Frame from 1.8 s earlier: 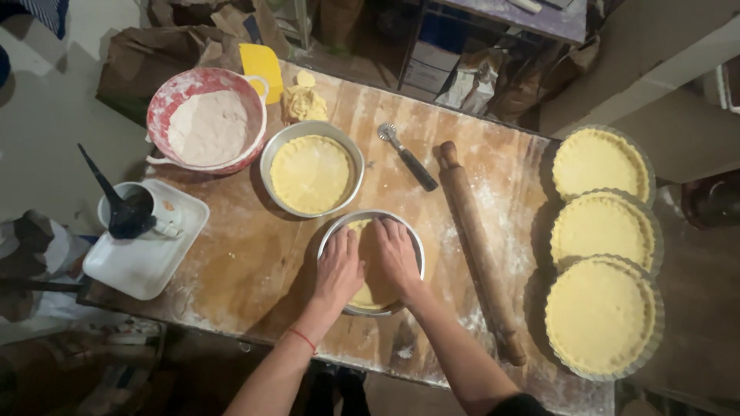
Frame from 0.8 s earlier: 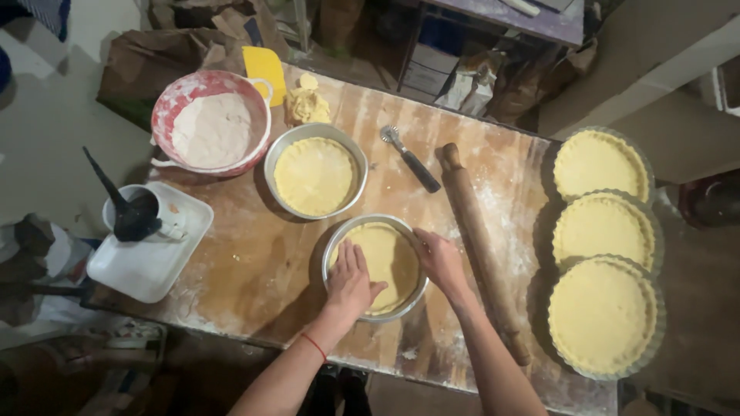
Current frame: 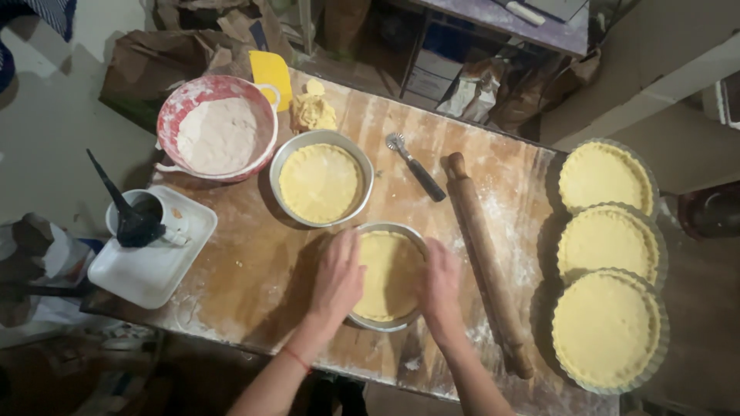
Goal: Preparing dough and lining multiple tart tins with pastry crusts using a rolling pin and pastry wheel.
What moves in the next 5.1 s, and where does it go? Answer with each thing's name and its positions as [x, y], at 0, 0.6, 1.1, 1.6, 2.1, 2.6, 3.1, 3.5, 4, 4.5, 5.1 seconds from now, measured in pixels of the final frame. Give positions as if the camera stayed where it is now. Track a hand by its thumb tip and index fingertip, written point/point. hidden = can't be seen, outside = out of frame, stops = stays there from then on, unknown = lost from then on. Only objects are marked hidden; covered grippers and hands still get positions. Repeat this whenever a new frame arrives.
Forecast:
black-handled pastry wheel: [416, 166] [416, 166] [416, 166] [416, 166] [416, 166] [416, 166] [411, 161] [402, 230] [392, 292] [389, 276] [382, 277]
left hand: [366, 265]/[355, 230] [372, 273]/[372, 240] [375, 268]/[372, 242] [338, 268]/[335, 251] [375, 277]/[378, 246] [379, 273]/[379, 247] [351, 263]/[348, 244] [369, 215]/[373, 199] [375, 268]/[380, 256] [336, 265]/[331, 246] [338, 256]/[341, 239]
right hand: [419, 275]/[417, 243] [396, 260]/[386, 235] [387, 269]/[385, 239] [426, 264]/[418, 236] [381, 287]/[395, 249] [386, 279]/[397, 245] [408, 173]/[415, 153] [400, 237]/[401, 222] [385, 286]/[382, 297] [379, 254]/[373, 266] [373, 253]/[366, 264]

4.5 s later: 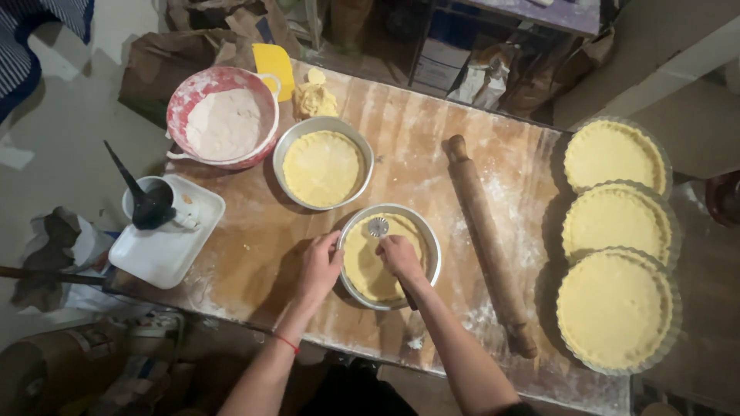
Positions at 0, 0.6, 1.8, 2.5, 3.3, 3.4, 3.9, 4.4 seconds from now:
black-handled pastry wheel: [395, 261] [389, 262] [386, 266] [381, 268] [441, 286] [447, 288] [462, 285] [464, 282]
left hand: [342, 250]/[337, 232] [344, 242]/[347, 225] [344, 239]/[341, 218] [336, 243]/[337, 226] [365, 239]/[377, 230] [366, 240]/[374, 237] [413, 242]/[407, 233] [408, 243]/[402, 231]
right hand: [385, 240]/[379, 253] [379, 239]/[373, 250] [371, 242]/[369, 254] [366, 243]/[364, 258] [424, 270]/[424, 290] [431, 269]/[430, 290] [450, 261]/[445, 280] [453, 260]/[448, 279]

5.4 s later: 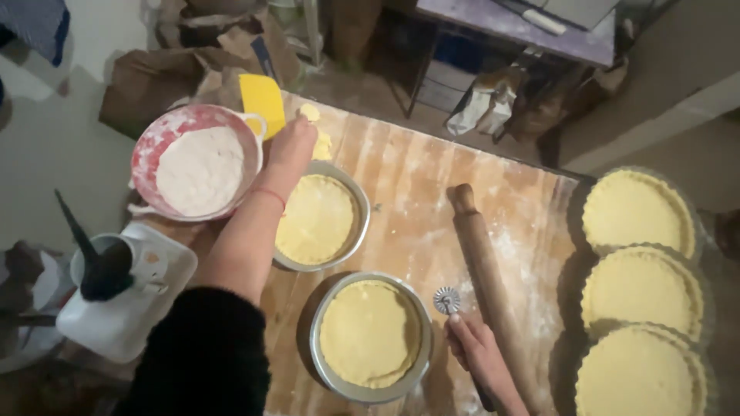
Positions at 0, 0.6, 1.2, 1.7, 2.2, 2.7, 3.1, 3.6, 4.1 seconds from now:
round metal tin lined with dough: [371, 336] [371, 336] [383, 332] [381, 331] [382, 333] [384, 329] stops
black-handled pastry wheel: [465, 342] [405, 328] [406, 343] [394, 337] [384, 337] [379, 335] [380, 334] [384, 338] [387, 348]
left hand: [303, 139]/[305, 139] [313, 318]/[300, 298] [330, 322]/[324, 297] [328, 324]/[325, 293] [331, 327]/[329, 295] [337, 309]/[341, 279] [342, 295]/[352, 271] [347, 288]/[356, 270] [356, 278]/[368, 268]
right hand: [455, 319]/[449, 338] [391, 308]/[388, 320] [394, 306]/[390, 322] [392, 296]/[384, 310] [381, 296]/[373, 310] [369, 299]/[367, 315] [365, 306]/[367, 320] [362, 320]/[369, 332] [367, 347]/[367, 346]

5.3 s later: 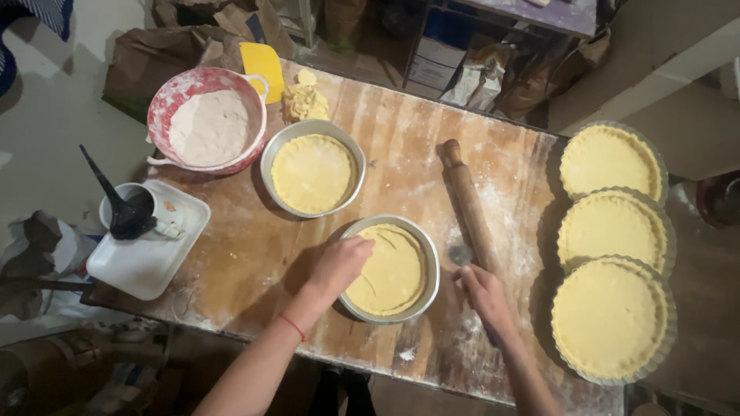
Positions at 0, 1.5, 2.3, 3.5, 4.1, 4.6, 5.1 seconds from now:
bunch of dough trimmings: [378, 240] [391, 248] hidden hidden hidden hidden hidden
left hand: [369, 254]/[370, 248] [389, 260]/[389, 250] [278, 253]/[268, 237] [315, 264]/[311, 244] [345, 265]/[349, 241] [372, 269]/[370, 243] [369, 329]/[370, 317]
right hand: [458, 272]/[451, 285] [404, 251]/[390, 240] [349, 123]/[335, 112] [388, 285]/[386, 251] [369, 269]/[378, 238] [418, 273]/[416, 236] [409, 334]/[408, 319]

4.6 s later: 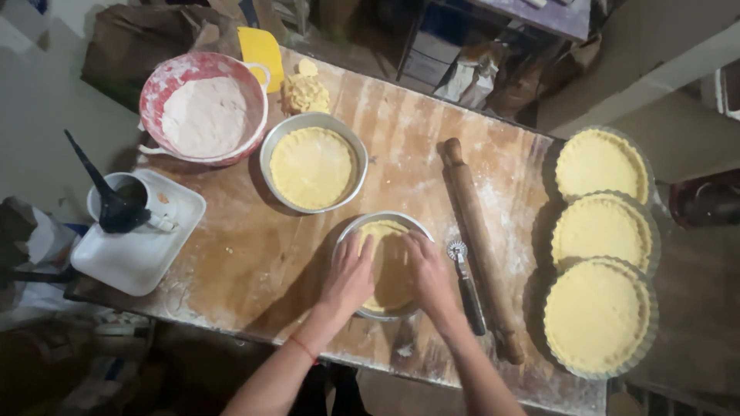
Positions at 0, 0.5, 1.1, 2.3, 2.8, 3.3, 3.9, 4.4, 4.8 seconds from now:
round metal tin lined with dough: [385, 265] [386, 269] [385, 266] [388, 271] [387, 271] [383, 275] [291, 293] [322, 289] [306, 288]
left hand: [368, 264]/[368, 238] [364, 324]/[366, 312] [362, 305]/[357, 286] [342, 245]/[343, 235] [342, 244]/[343, 234] [340, 277]/[331, 262] [210, 282]/[211, 271] [235, 253]/[234, 250] [238, 251]/[237, 250]
right hand: [414, 268]/[413, 232] [404, 329]/[403, 315] [387, 305]/[379, 277] [371, 266]/[349, 245] [367, 276]/[345, 255] [425, 281]/[432, 262] [344, 282]/[345, 259] [375, 286]/[376, 266] [358, 284]/[360, 263]

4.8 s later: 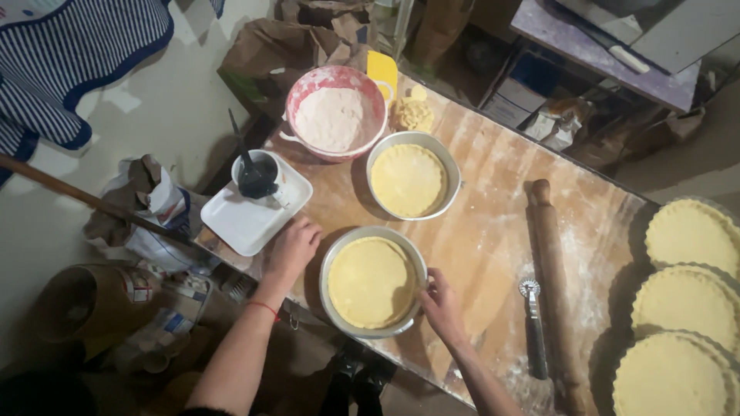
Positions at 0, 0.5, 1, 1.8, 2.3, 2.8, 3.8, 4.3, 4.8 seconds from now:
round metal tin lined with dough: [373, 281] [372, 278] [333, 246] [338, 243] stops
black-handled pastry wheel: [534, 328] [534, 328] [534, 328] [534, 328] [532, 317] [528, 310] [493, 293] [494, 291] [479, 299]
left hand: [318, 233]/[317, 232] [314, 231]/[311, 230] [350, 181]/[349, 182] [399, 119]/[401, 109] [424, 175]/[429, 156] [456, 222]/[449, 220] [491, 298]/[497, 287] [509, 299]/[509, 289] [485, 303]/[486, 299]
right hand: [419, 290]/[422, 271] [419, 290]/[423, 272] [386, 260]/[388, 242] [484, 294]/[484, 278] [524, 314]/[529, 300] [521, 316]/[534, 302] [533, 288]/[525, 269] [521, 297]/[512, 291] [505, 312]/[516, 302]

